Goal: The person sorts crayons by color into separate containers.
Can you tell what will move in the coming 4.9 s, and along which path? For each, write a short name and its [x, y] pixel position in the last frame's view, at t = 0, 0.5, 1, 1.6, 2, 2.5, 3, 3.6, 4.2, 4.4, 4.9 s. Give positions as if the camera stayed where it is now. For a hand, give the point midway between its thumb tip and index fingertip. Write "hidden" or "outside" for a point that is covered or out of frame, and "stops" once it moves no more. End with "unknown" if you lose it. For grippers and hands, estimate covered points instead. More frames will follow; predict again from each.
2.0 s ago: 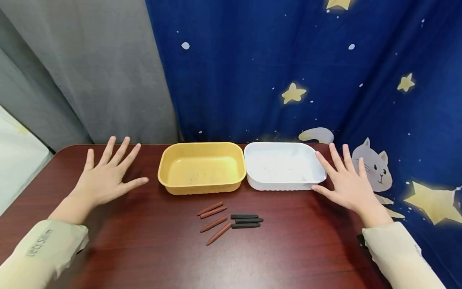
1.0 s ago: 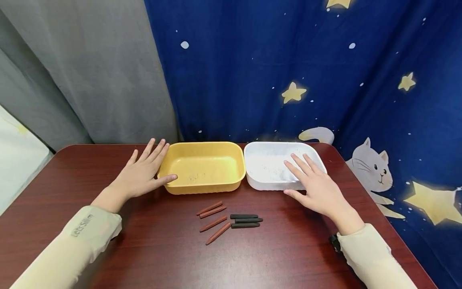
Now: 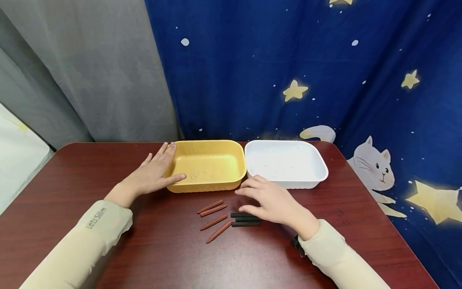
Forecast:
brown crayon: [219, 232] [219, 232] [219, 232] [217, 233] [216, 234] [213, 231] [211, 219] [206, 203] [205, 189] [205, 182] [204, 173]
right hand: [233, 202] [219, 222] [215, 234] [217, 234] [216, 233] [214, 232] [211, 220] [206, 204] [204, 190] [204, 184] [203, 175]

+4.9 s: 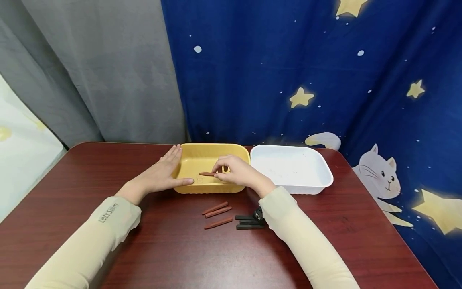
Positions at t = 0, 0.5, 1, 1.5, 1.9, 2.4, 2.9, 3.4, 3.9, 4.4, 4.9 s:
right hand: [210, 176] [211, 173] [213, 176] [212, 177] [212, 172] [217, 172] [215, 186] [210, 211] [209, 225] [210, 226] [212, 227]

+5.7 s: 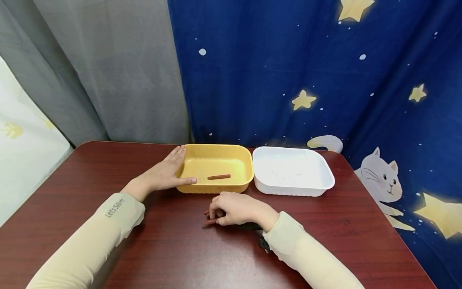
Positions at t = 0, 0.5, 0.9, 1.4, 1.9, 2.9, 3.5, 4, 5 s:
brown crayon: [215, 222] [213, 211] [210, 197] [211, 185] [213, 178] [214, 170] stops
right hand: [211, 223] [207, 212] [206, 198] [207, 186] [208, 179] [210, 172] [212, 173] [216, 172] [210, 205]

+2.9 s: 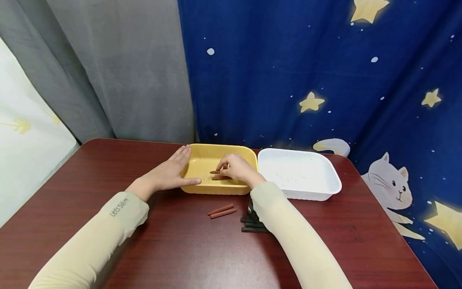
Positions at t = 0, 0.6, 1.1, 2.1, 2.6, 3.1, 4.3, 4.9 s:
brown crayon: [221, 209] [221, 209] [221, 209] [221, 209] [218, 210] [224, 216] [220, 215] [219, 199]
right hand: [214, 173] [217, 174] [221, 173] [214, 206] [214, 214] [218, 219] [210, 217] [208, 202]

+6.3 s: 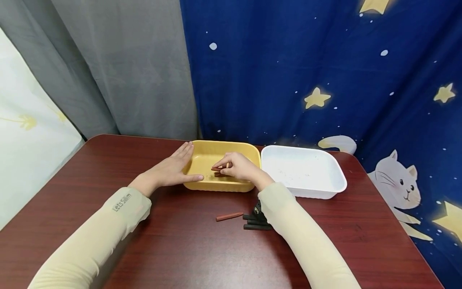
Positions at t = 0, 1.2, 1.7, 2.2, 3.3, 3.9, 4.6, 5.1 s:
right hand: [212, 171] [216, 170] [221, 165] [228, 166] [215, 207] [218, 218] [222, 219] [219, 215]

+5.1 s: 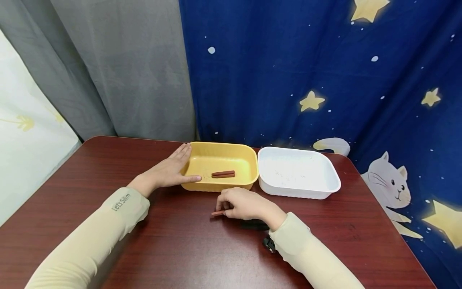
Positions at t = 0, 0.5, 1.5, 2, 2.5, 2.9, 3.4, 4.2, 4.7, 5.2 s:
brown crayon: [223, 212] [220, 198] [217, 171] [220, 166] [219, 167] [221, 170] stops
right hand: [217, 215] [214, 200] [211, 173] [214, 167] [212, 168] [215, 170] [216, 169] [227, 166] [254, 168] [293, 165]

